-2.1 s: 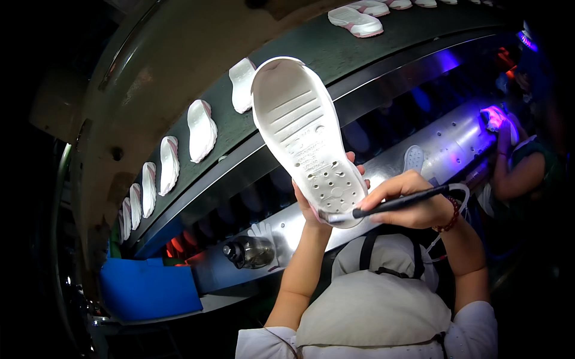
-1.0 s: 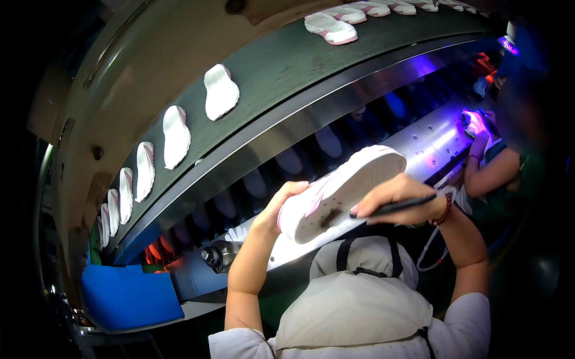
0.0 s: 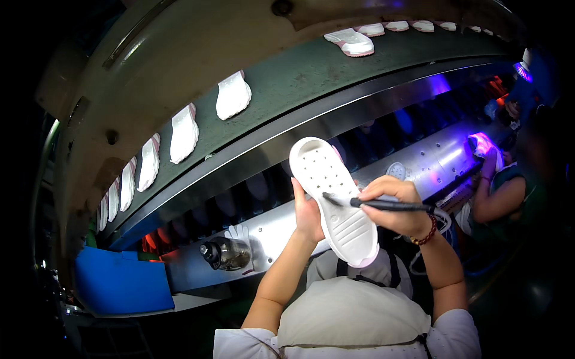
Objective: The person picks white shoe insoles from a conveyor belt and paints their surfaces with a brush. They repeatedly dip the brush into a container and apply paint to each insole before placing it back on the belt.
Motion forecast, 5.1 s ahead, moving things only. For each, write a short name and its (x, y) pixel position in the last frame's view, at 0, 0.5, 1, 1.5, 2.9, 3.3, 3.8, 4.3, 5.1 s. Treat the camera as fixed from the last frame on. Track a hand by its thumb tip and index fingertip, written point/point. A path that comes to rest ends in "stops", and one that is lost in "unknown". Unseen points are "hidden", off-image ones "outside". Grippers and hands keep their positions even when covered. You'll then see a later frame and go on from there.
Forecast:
black-handled brush: (377, 205) (384, 247) (388, 217) (378, 221) (424, 196) (422, 201) (398, 158) (395, 193) (450, 172)
white and pink shoe sole: (334, 201) (313, 189) (315, 159) (309, 143) (371, 194) (359, 186) (369, 174) (358, 171) (308, 63)
left hand: (289, 178)/(337, 165) (266, 176)/(313, 152) (262, 181)/(311, 148) (277, 185)/(322, 151) (347, 183)/(350, 191) (335, 179)/(344, 186) (358, 178)/(361, 179) (341, 171)/(356, 170) (351, 57)/(336, 48)
right hand: (366, 215)/(365, 205) (369, 259)/(364, 248) (384, 227)/(381, 213) (367, 232)/(365, 221) (417, 206)/(412, 201) (416, 212)/(409, 204) (388, 149)/(390, 164) (383, 190)/(379, 191) (451, 175)/(449, 167)

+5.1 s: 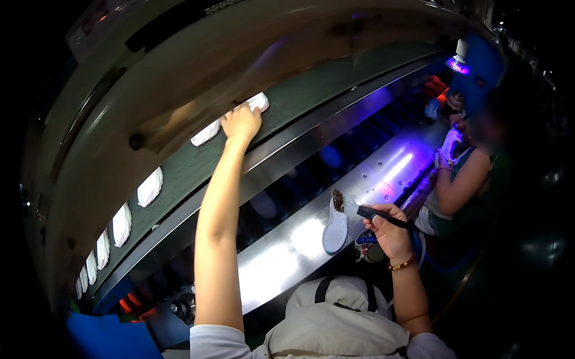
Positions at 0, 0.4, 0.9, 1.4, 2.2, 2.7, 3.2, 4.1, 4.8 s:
black-handled brush: (376, 214) (375, 208) (329, 222) (318, 269) (315, 240) (328, 245) (333, 240) (341, 231) (332, 218)
white and pink shoe sole: (253, 105) (248, 166) (296, 250) (273, 249) (260, 236) (231, 224) (249, 199) (299, 236) (283, 228)
left hand: (257, 107)/(243, 100) (223, 195)/(218, 187) (266, 242)/(311, 234) (247, 245)/(278, 230) (226, 242)/(263, 214) (198, 238)/(243, 199) (230, 233)/(272, 203) (277, 228)/(297, 234) (244, 219)/(281, 198)
right hand: (376, 217)/(373, 208) (373, 209)/(372, 201) (327, 225)/(323, 217) (305, 276)/(302, 269) (309, 256)/(302, 247) (326, 258)/(319, 248) (325, 258)/(316, 246) (339, 246)/(331, 242) (324, 227)/(319, 219)

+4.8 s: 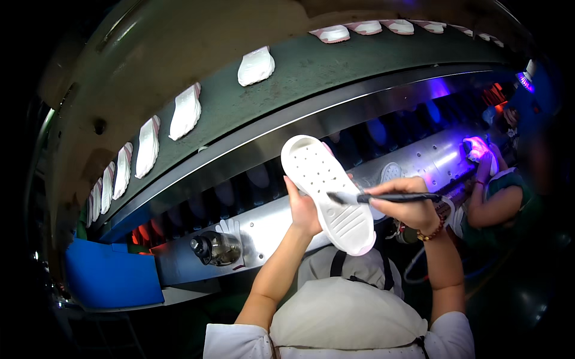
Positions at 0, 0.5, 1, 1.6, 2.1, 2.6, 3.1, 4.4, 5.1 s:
black-handled brush: (385, 197) (367, 220) (385, 213) (384, 215) (396, 210) (408, 188) (418, 190) (436, 183) (445, 191)
white and pink shoe sole: (328, 195) (317, 192) (302, 160) (344, 140) (369, 186) (354, 192) (349, 183) (297, 59) (297, 59)
white and pink shoe sole: (331, 34) (331, 34) (331, 34) (331, 34) (331, 34) (331, 34) (331, 34) hidden (388, 32)
left hand: (286, 175)/(332, 160) (268, 171)/(317, 145) (245, 152)/(295, 124) (299, 168)/(327, 151) (354, 167)/(361, 182) (338, 172)/(343, 186) (321, 174)/(329, 183) (370, 40)/(358, 19) (383, 34)/(382, 27)
right hand: (374, 205)/(371, 194) (360, 230)/(354, 219) (385, 224)/(382, 212) (378, 226)/(370, 218) (390, 223)/(381, 218) (403, 198)/(395, 193) (411, 201)/(403, 193) (434, 182)/(433, 175) (444, 188)/(439, 183)

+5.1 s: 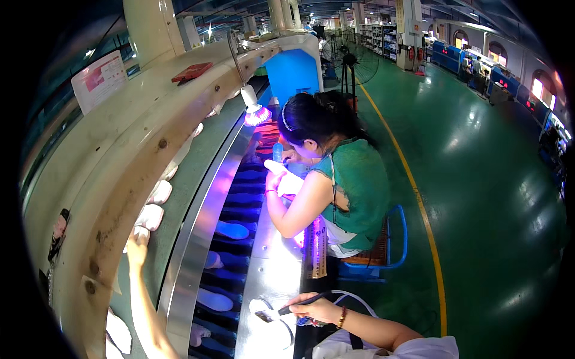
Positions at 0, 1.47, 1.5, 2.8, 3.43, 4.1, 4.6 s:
black-handled brush: (295, 307) outside outside outside outside outside outside
white and pink shoe sole: (137, 237) outside outside outside outside outside outside
left hand: (141, 236)/(136, 226) outside outside outside outside outside outside
right hand: (291, 309)/(285, 307) outside outside outside outside outside outside

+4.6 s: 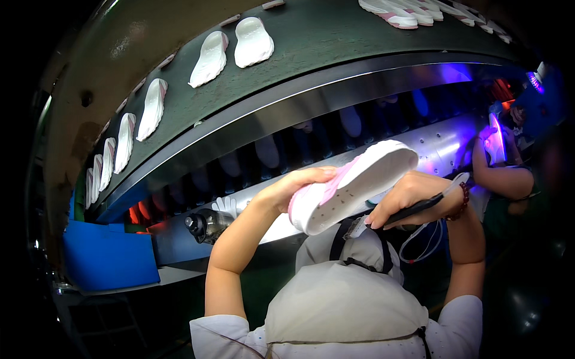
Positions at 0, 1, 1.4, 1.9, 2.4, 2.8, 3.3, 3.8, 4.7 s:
black-handled brush: (397, 215) (402, 203) (388, 238) (394, 220) (387, 218) (401, 190) (420, 193) (436, 191) (418, 204)
white and pink shoe sole: (352, 186) (322, 169) (325, 168) (315, 150) (329, 124) (377, 135) (378, 180) (371, 178) (384, 140)
left hand: (330, 173)/(350, 176) (273, 151)/(313, 133) (278, 152)/(331, 136) (262, 141)/(318, 116) (288, 159)/(336, 134) (335, 142)/(360, 135) (351, 161)/(359, 173) (341, 165)/(346, 175) (345, 144)/(364, 145)
right hand: (389, 225)/(377, 222) (397, 208)/(394, 197) (379, 240)/(377, 234) (383, 230)/(378, 219) (381, 223)/(378, 211) (393, 206)/(386, 195) (414, 205)/(407, 199) (429, 203)/(423, 196) (422, 206)/(415, 198)

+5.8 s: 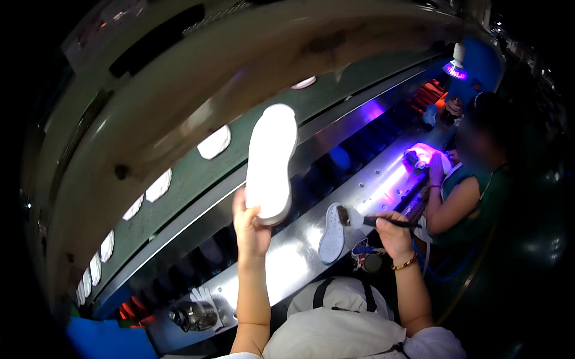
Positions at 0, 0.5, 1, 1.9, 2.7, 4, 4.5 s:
black-handled brush: (379, 222) (334, 236) (310, 292) (314, 284) (305, 284) (332, 256) (342, 279)
white and pink shoe sole: (271, 164) (307, 268) (268, 266) (250, 260) (234, 236) (284, 256) (263, 253)
left hand: (255, 205)/(249, 187) (271, 250)/(315, 242) (232, 260)/(264, 243) (206, 261)/(249, 231) (219, 266)/(260, 234) (245, 255)/(272, 251) (222, 251)/(249, 235)
right hand: (378, 222)/(376, 215) (332, 237)/(329, 230) (305, 299)/(299, 293) (306, 296)/(297, 290) (304, 297)/(296, 291) (332, 267)/(324, 262) (339, 285)/(331, 281)

